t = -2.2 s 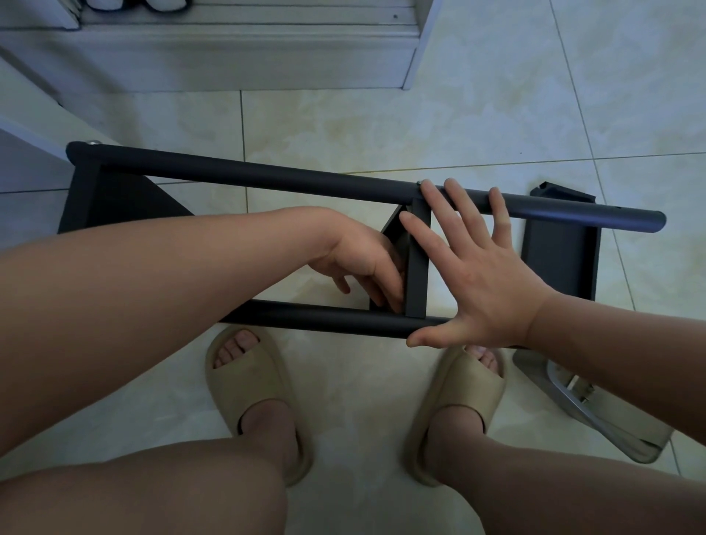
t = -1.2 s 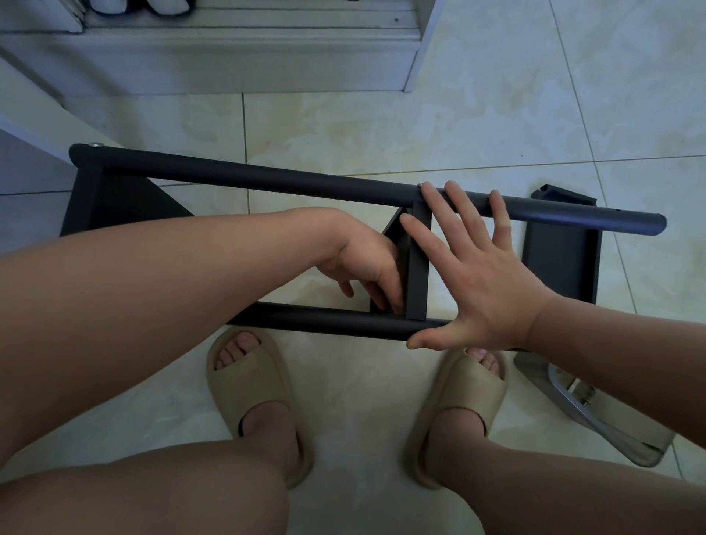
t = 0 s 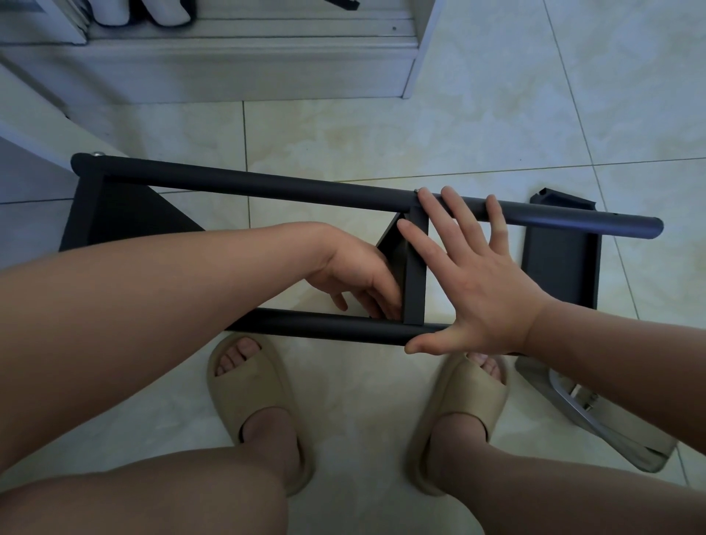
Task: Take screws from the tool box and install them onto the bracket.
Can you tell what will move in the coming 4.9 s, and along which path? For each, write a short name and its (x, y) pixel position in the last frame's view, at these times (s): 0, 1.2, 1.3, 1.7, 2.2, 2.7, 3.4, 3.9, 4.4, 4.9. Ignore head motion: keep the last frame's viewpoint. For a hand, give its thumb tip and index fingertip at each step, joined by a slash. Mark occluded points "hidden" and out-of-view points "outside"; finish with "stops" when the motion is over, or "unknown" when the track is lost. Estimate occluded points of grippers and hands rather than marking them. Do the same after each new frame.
black metal shelf rack: (413, 263) (413, 263) (413, 263) (413, 263) (413, 262) (413, 255) (401, 269) (394, 257) (373, 214) (367, 211)
left hand: (398, 316)/(407, 322) (398, 316)/(408, 322) (397, 316)/(409, 320) (393, 316)/(406, 316) (394, 319)/(410, 320) (399, 304)/(407, 302) (338, 311)/(328, 295) (327, 205)/(338, 199) (307, 128)/(322, 109) (329, 155)/(318, 130)
right hand: (396, 342)/(403, 221) (397, 343)/(403, 223) (397, 342)/(403, 222) (397, 342)/(404, 221) (397, 342)/(403, 222) (401, 334)/(403, 214) (438, 350)/(431, 252) (430, 256)/(444, 173) (383, 131)/(395, 90) (379, 168)/(384, 132)

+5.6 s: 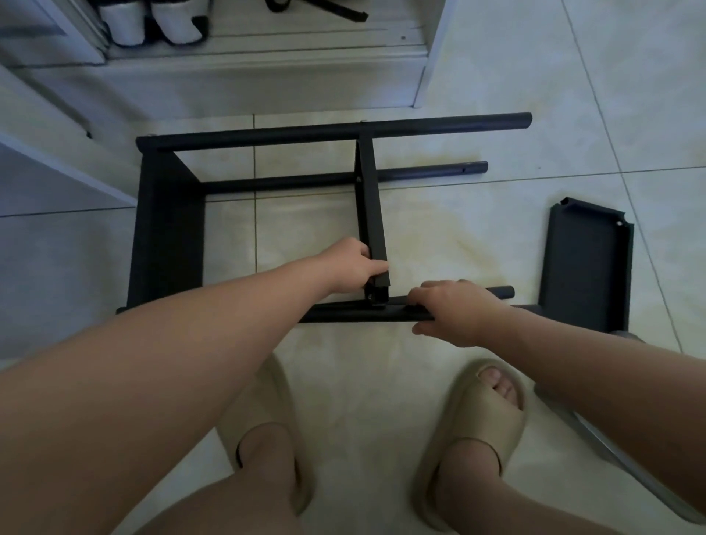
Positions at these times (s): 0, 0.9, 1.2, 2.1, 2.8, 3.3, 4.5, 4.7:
black metal shelf rack: (371, 215) (361, 198) (358, 193) (361, 205) stops
translucent plastic tool box: (618, 432) (618, 432) (618, 432) (618, 432) (649, 419) (661, 426) (652, 453) (652, 453)
small silver screw: hidden hidden hidden hidden hidden hidden (490, 278) (425, 280)
left hand: (386, 264)/(373, 274) (374, 241)/(361, 254) (385, 229)/(358, 200) (586, 397)/(564, 356) (588, 396)/(575, 385) (588, 396)/(576, 382) (365, 271)/(356, 254) (321, 280)/(319, 264)
right hand: (410, 322)/(408, 304) (410, 268)/(409, 261) (462, 297)/(458, 248) (636, 437)/(618, 415) (604, 424)/(594, 421) (596, 424)/(583, 414) (496, 273)/(487, 279) (427, 287)/(424, 282)

